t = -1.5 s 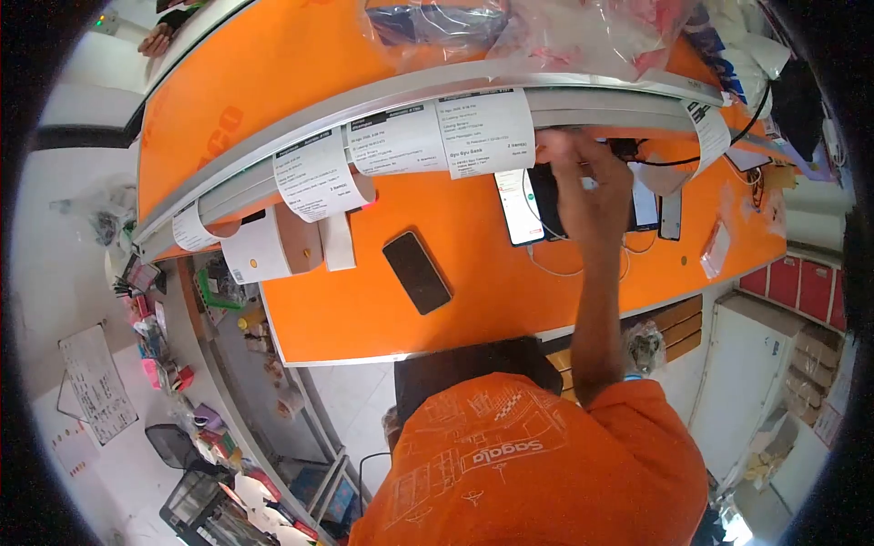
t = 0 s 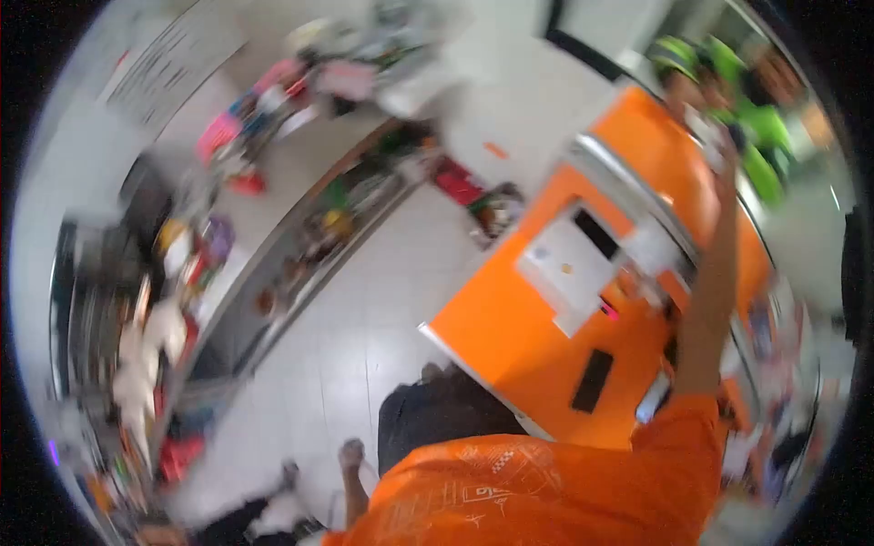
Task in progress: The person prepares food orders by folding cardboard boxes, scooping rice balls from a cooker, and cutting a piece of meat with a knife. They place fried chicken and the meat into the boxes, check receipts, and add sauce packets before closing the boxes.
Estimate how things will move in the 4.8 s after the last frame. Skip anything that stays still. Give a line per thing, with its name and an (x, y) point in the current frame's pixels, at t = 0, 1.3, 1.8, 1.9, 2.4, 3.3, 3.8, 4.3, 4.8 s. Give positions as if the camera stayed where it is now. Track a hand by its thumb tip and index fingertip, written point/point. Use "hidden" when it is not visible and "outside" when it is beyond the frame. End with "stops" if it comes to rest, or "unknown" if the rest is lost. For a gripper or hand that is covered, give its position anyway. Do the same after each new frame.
sliding glass warmer door: hidden (105, 320) (105, 320) (105, 320) (104, 320) (97, 367) stops
left hand: (357, 439)/(356, 438) (266, 470)/(269, 469) (180, 450)/(182, 449) (159, 445)/(161, 445) (122, 413)/(124, 409) (130, 407)/(129, 400) (104, 302)/(103, 301) (102, 302)/(100, 300) (101, 314)/(98, 310)
right hand: (710, 144)/(716, 127) (219, 353)/(224, 349) (136, 358)/(136, 356) (115, 337)/(113, 329) (98, 313)/(95, 302) (95, 361)/(87, 352) (135, 348)/(136, 344) (135, 338)/(136, 335) (103, 347)/(105, 345)

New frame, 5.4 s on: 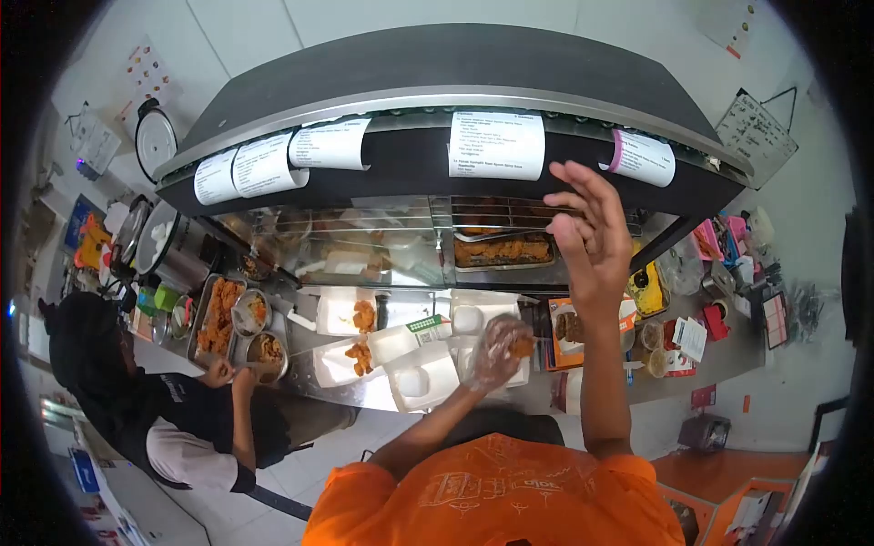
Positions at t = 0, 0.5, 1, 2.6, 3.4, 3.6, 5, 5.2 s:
long printed order receipt: (497, 145) (498, 152) (494, 170) hidden hidden hidden hidden hidden
fried chicken piece: (520, 345) (489, 362) (490, 356) (523, 368) (520, 359) hidden (600, 387) (600, 387)
left hand: (521, 341)/(528, 325) (492, 367)/(495, 348) (498, 360)/(499, 342) (531, 391)/(542, 381) (527, 367)/(522, 355) (595, 405)/(593, 395) (562, 233)/(549, 222) (530, 314)/(519, 302)
right hand: (558, 216)/(570, 169) (514, 191)/(519, 173) (507, 200)/(508, 179) (541, 203)/(530, 186) (712, 375)/(706, 357) (666, 411)/(658, 405) (635, 384)/(628, 382) (617, 372)/(610, 369)

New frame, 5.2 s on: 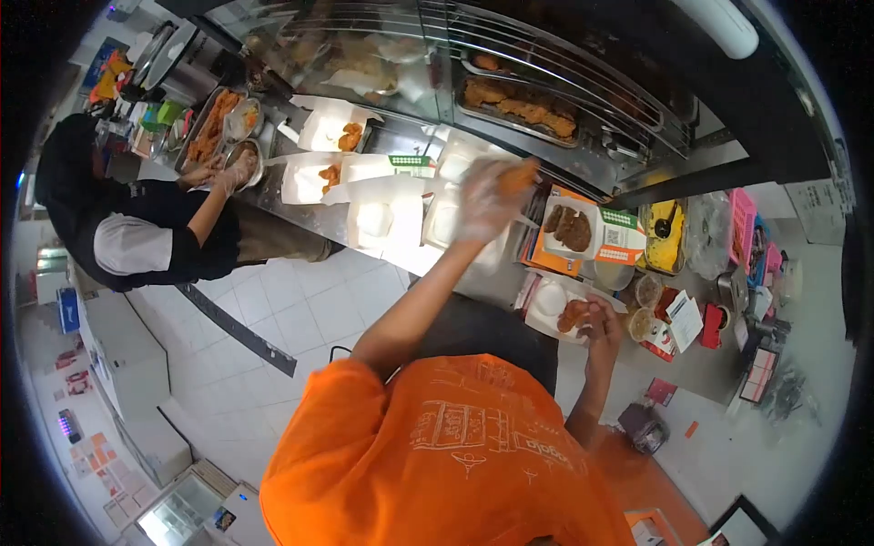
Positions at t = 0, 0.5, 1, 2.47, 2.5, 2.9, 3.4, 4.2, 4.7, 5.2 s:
fried chicken piece: (516, 177) (414, 225) stops
left hand: (521, 180)/(512, 159) (361, 228)/(351, 217) (354, 211)/(355, 212) (337, 211)/(351, 198) (330, 212)/(343, 199) (307, 214)/(311, 208) (341, 207)/(347, 199) (341, 203)/(349, 194) (399, 225)/(408, 213) (429, 258)/(441, 245)
right hand: (595, 302)/(589, 295) (525, 299)/(522, 293) (569, 301)/(569, 298) (561, 118)/(558, 105) (553, 134)/(551, 120) (486, 253)/(483, 244) (543, 27)/(553, 20) outside (659, 249)/(647, 242) (598, 351)/(585, 351)

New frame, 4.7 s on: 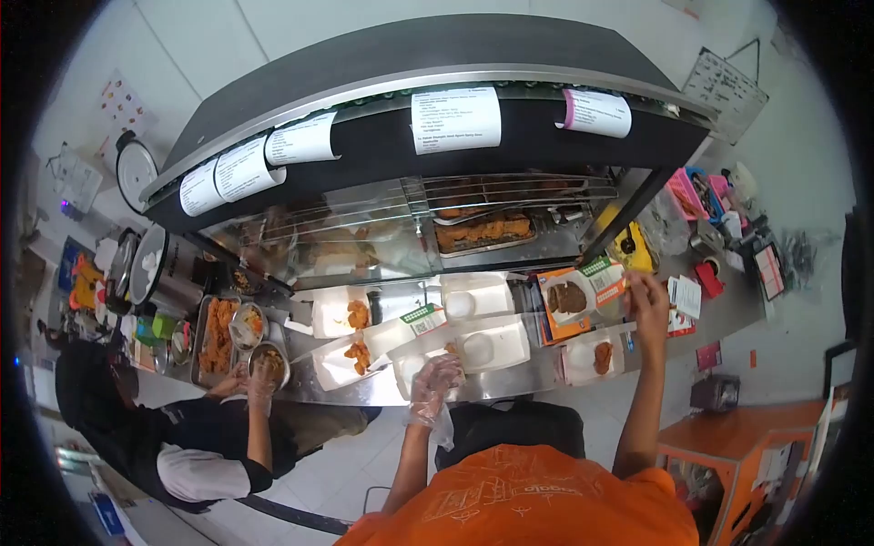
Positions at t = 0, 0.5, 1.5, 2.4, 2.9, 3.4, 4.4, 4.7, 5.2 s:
small green packet: hidden hidden hidden (654, 338) (603, 360) stops
left hand: (452, 367)/(452, 355) (482, 380)/(485, 366) (528, 456)/(524, 456) (506, 444)/(504, 445) (481, 424)/(478, 424) (463, 429)/(464, 429) (484, 395)/(453, 371) (406, 291)/(387, 289) (397, 283)/(390, 291)
right hand: (634, 274)/(624, 274) (637, 365)/(628, 372) (650, 218)/(650, 212) (670, 308)/(661, 304) (657, 296)/(648, 292) (521, 157)/(508, 147) (433, 327)/(431, 313) (420, 295)/(425, 267) (514, 247)/(507, 230)

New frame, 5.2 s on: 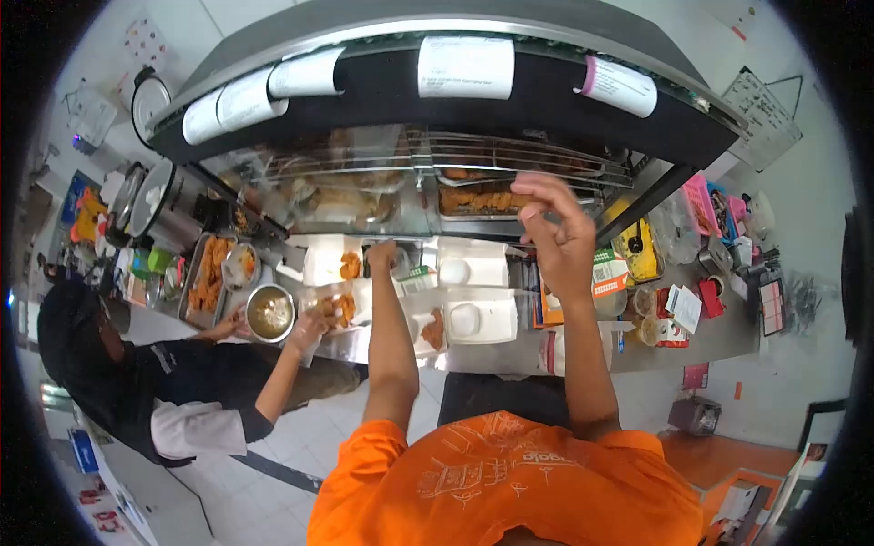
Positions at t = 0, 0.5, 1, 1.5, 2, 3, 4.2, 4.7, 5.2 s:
long printed order receipt: (466, 67) (553, 329) (671, 349) (729, 326) (723, 337) (720, 338) (732, 332) (697, 363) (700, 334)
closed red and white box with receipt: (679, 314) (679, 314) (679, 314) (672, 311) (677, 310) (699, 357) (749, 303) stops
plastic cup of dark sauce: (645, 300) (645, 300) (645, 300) (645, 300) (645, 300) (645, 300) (645, 300) (648, 296) (720, 338)
left hand: (394, 240)/(386, 247) (460, 334)/(473, 297) (627, 349)/(624, 341) (686, 345)/(674, 336) (677, 349)/(669, 337) (679, 345)/(672, 331) (693, 349)/(684, 339) (648, 370)/(641, 360) (648, 343)/(635, 333)
right hand: (512, 211)/(508, 192) (513, 374)/(508, 360) (683, 352)/(694, 345) (656, 341)/(682, 327) (656, 338)/(686, 329) (678, 381)/(697, 376) (726, 319)/(730, 314) (645, 304)/(651, 281) (721, 332)/(729, 325)

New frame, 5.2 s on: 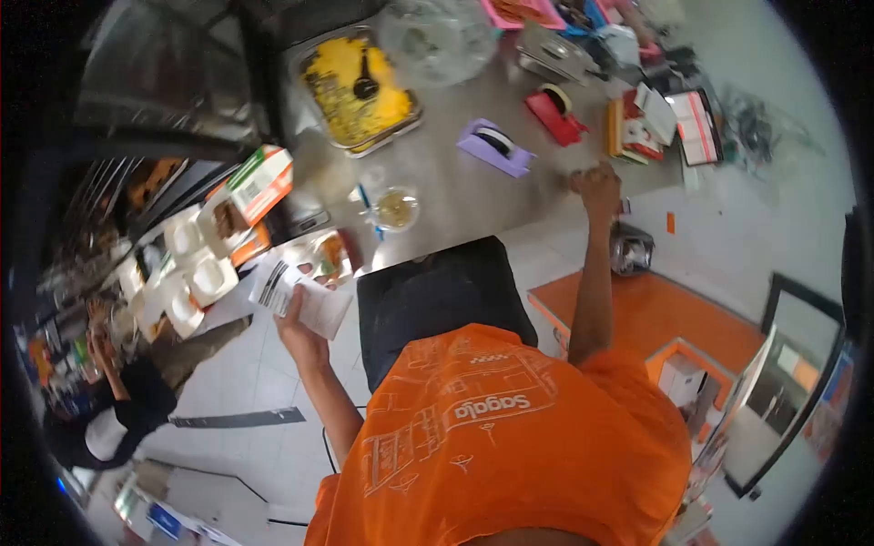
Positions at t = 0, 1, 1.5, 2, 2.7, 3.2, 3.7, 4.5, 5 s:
long printed order receipt: (300, 296) (328, 288) (308, 324) (238, 344) (220, 298) (232, 229) (251, 165) (271, 139) (271, 138)
open takeaway box with rice ball: (317, 259) (317, 259) (317, 259) (311, 265) (261, 289) hidden hidden hidden hidden
plastic cup of dark sauce: (582, 182) (605, 139) (605, 139) (605, 139) hidden hidden hidden hidden hidden
plastic cup of yellow sauce: (395, 209) (534, 207) (606, 163) stops
left hand: (297, 283)/(290, 266) (327, 278)/(325, 263) (294, 311)/(288, 296) (214, 340)/(221, 312) (193, 282)/(219, 262) (183, 207)/(232, 173) (185, 150)/(232, 92) (186, 104)/(237, 30) (182, 105)/(233, 24)
right hand: (580, 172)/(597, 160) (525, 212)/(536, 185) (599, 168)/(623, 156) (357, 242)/(363, 238) (493, 319)/(496, 319) (382, 246)/(382, 215) (323, 226)/(330, 227) (345, 216)/(360, 233) (348, 221)/(358, 235)

